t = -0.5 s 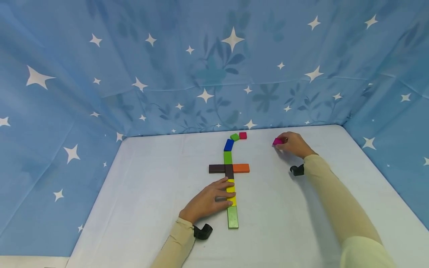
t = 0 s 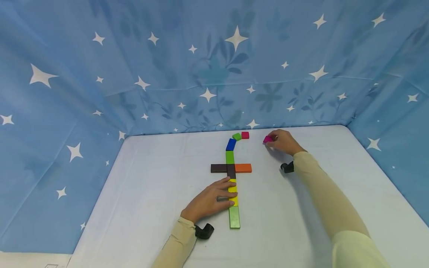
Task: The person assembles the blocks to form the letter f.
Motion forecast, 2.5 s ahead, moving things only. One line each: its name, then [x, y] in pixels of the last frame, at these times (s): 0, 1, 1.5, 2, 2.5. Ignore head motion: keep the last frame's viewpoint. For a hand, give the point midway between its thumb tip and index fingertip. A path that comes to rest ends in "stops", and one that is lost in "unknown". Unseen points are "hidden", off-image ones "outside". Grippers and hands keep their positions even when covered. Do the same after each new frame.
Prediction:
magenta wooden block: [268, 139] [256, 136] stops
right hand: [271, 141] [258, 139] stops

